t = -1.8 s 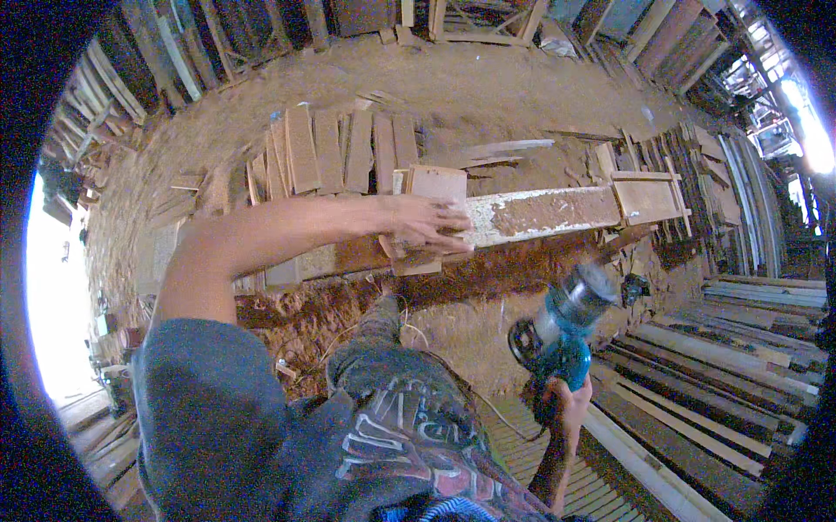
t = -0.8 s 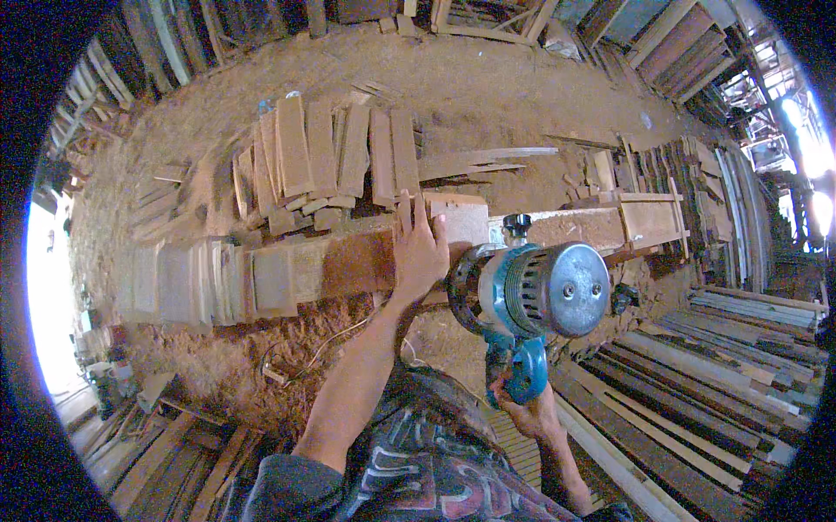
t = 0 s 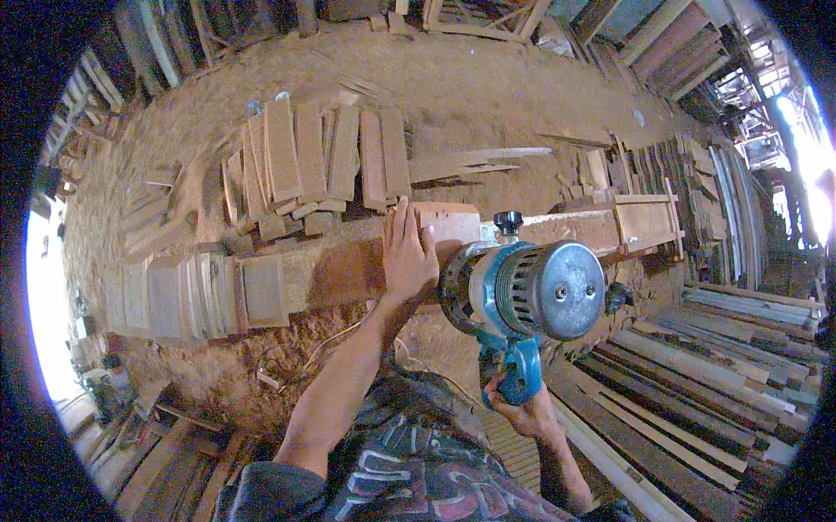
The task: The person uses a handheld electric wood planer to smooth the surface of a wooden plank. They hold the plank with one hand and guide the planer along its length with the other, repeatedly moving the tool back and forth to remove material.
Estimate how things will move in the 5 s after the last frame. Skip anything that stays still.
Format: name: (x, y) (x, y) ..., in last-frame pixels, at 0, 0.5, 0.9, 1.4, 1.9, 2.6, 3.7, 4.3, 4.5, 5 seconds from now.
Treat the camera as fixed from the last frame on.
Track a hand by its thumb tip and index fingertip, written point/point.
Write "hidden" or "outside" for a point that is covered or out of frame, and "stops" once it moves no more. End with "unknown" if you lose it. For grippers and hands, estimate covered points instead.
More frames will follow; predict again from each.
teal and silver electric router: (515, 295) (512, 259) (508, 222) (502, 192) (518, 250) (515, 290) (504, 209) (502, 180) (533, 219) (575, 382)
small square wooden panel: (444, 234) (439, 231) (432, 232) (433, 235) (439, 239) (440, 241) (430, 241) (436, 244) (433, 256) (403, 246)
left hand: (428, 228)/(405, 201) (429, 227)/(406, 200) (425, 227)/(407, 200) (421, 223)/(400, 200) (423, 217)/(398, 195) (424, 218)/(400, 199) (424, 218)/(402, 200) (420, 227)/(403, 199) (427, 235)/(398, 196) (442, 253)/(396, 197)
right hand: (488, 402)/(492, 386) (493, 360)/(497, 344) (491, 326)/(494, 311) (486, 286)/(492, 275) (496, 344)/(504, 332) (496, 396)/(500, 378) (492, 315)/(497, 302) (487, 264)/(492, 259) (514, 286)/(520, 280) (586, 393)/(579, 399)

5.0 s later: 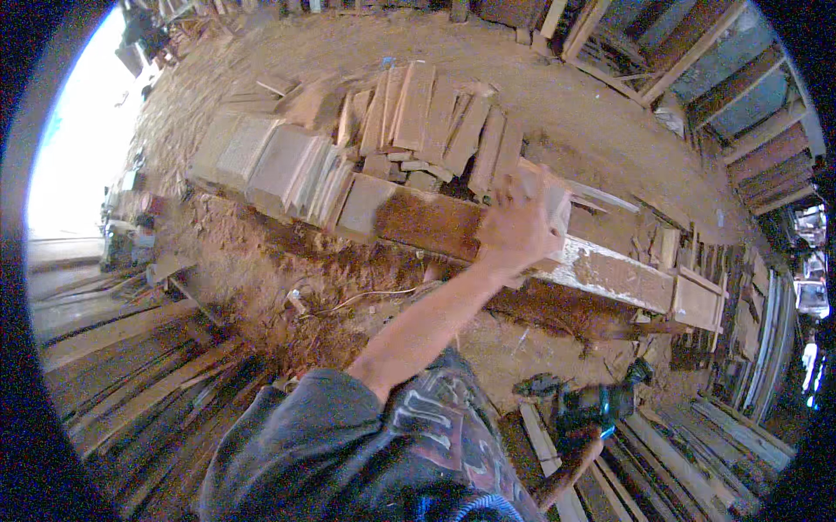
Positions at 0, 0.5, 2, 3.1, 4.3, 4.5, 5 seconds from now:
teal and silver electric router: (592, 408) (576, 410) (583, 294) (600, 231) (579, 302) (582, 291) (594, 264)
small square wooden panel: (538, 206) (368, 206) stops
left hand: (546, 237)/(531, 176) (393, 213)/(372, 169) (534, 208)/(523, 183) (532, 211)/(523, 188) (531, 201)/(518, 178) (529, 204)/(515, 185) (535, 208)/(520, 187)
right hand: (597, 422)/(589, 426) (580, 429)/(575, 433) (533, 375)/(547, 356) (561, 303)/(567, 295) (532, 379)/(542, 364) (538, 375)/(546, 359) (552, 348)/(560, 333)

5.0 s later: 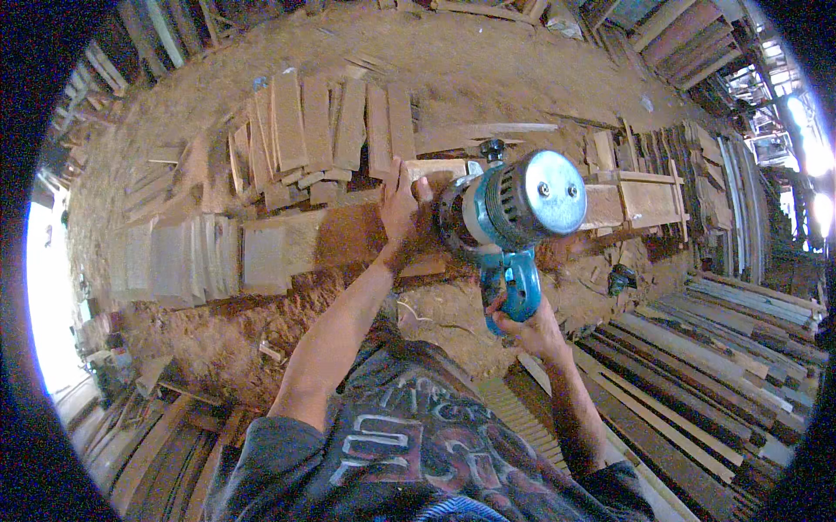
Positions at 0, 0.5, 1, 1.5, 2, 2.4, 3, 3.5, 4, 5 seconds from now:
teal and silver electric router: (506, 213) (494, 143) (518, 168) (577, 352) (560, 340) (539, 241) (505, 243) (506, 229) (502, 207) (496, 195)
left hand: (422, 179)/(400, 163) (419, 177)/(399, 161) (423, 183)/(394, 157) (469, 219)/(457, 148) (435, 221)/(469, 237) (421, 177)/(390, 158) (419, 176)/(397, 157) (420, 176)/(401, 155) (419, 177)/(399, 158) (415, 191)/(396, 170)
right hand: (493, 319)/(497, 300) (486, 239)/(482, 229) (510, 236)/(516, 226) (577, 370)/(577, 371) (560, 382)/(562, 373) (536, 340)/(561, 293) (483, 350)/(492, 329) (486, 335)/(492, 319) (488, 311)/(491, 301) (486, 289)/(490, 278)

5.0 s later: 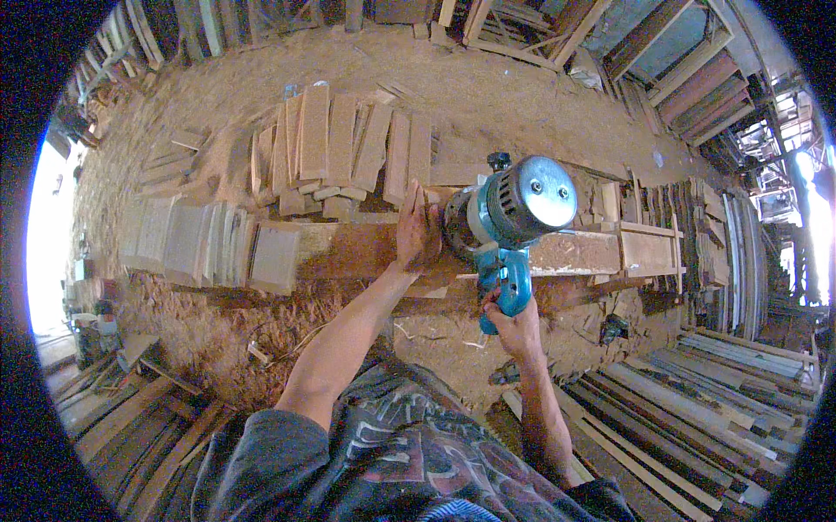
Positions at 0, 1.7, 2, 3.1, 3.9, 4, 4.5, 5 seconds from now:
teal and silver electric router: (507, 218) (512, 310) (512, 296) (511, 247) (546, 353) (549, 390) hidden hidden
small square wooden panel: (440, 221) (455, 237) (455, 241) (444, 273) (429, 287) (357, 303) (275, 286) (274, 291)
left hand: (434, 206)/(419, 185) (442, 227)/(426, 205) (441, 228)/(424, 207) (441, 261)/(425, 236) (417, 267)/(400, 244) (370, 272)/(343, 252) (296, 297)/(262, 277) (472, 266)/(424, 224)
right hand: (488, 304)/(493, 293) (490, 390)/(496, 378) (490, 381)/(496, 364) (494, 321)/(495, 318) (535, 393)/(536, 391) (547, 415)/(541, 420) unknown

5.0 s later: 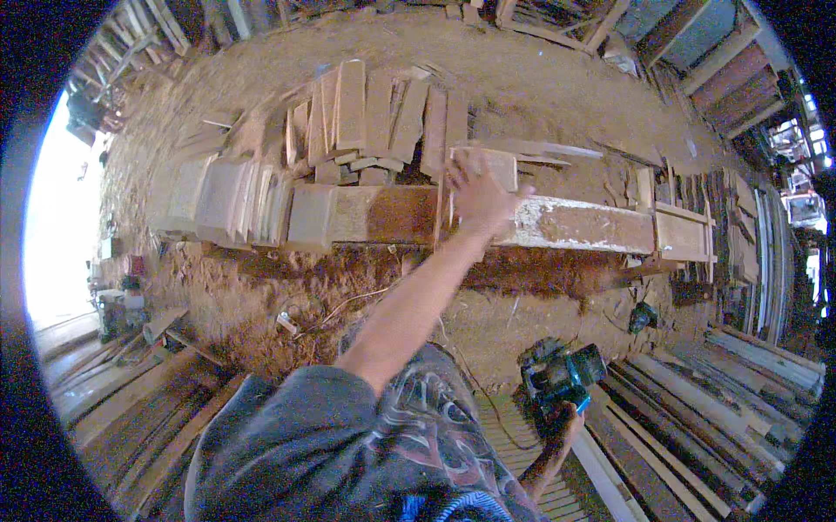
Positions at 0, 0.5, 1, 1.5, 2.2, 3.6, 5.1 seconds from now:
teal and silver electric router: hidden hidden hidden (567, 356) (587, 292) (539, 261) (536, 205)
small square wooden panel: (483, 183) (494, 185) (405, 174) (311, 208) (305, 219) stops
small square wooden panel: hidden hidden (485, 184) (485, 184) (479, 193) (478, 196) (471, 193)
left hand: (516, 190)/(469, 148) (525, 204)/(496, 152) (441, 186)/(398, 141) (336, 219)/(305, 186) (506, 171)/(501, 161) (469, 181)/(451, 163) (467, 182)/(453, 163)

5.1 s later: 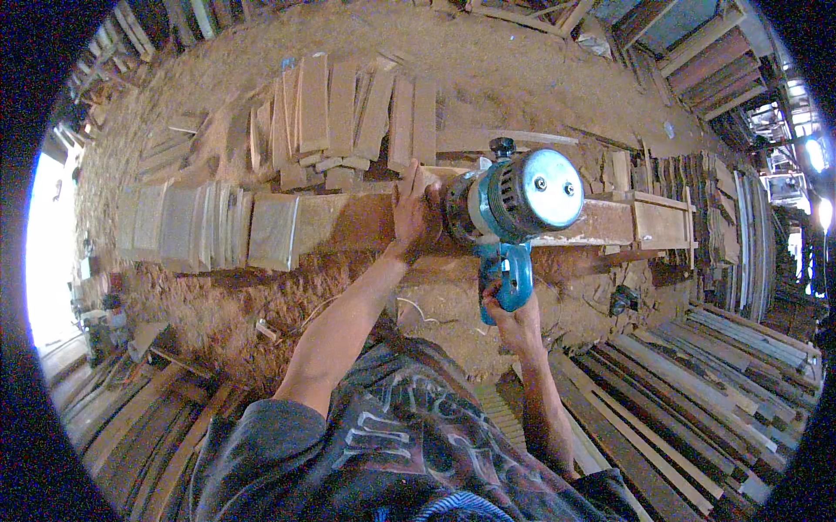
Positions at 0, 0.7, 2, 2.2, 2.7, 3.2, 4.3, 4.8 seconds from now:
teal and silver electric router: (509, 209) (507, 185) (507, 267) (507, 260) (507, 224) (502, 177) (553, 358) (532, 384)
small square wooden panel: (441, 201) (439, 209) (443, 210) (444, 209) (438, 210) (434, 210) (453, 206) (446, 222)
left hand: (437, 186)/(421, 165) (435, 197)/(421, 173) (430, 197)/(412, 180) (431, 195)/(412, 176) (434, 198)/(414, 178) (430, 197)/(411, 175) (484, 224)/(448, 171) (451, 242)/(481, 264)
right hand: (489, 300)/(490, 290) (489, 269)/(491, 263) (484, 356)/(488, 345) (484, 351)/(488, 339) (487, 315)/(490, 306) (486, 266)/(487, 264) (556, 374)/(551, 378) (535, 403)/(533, 396)

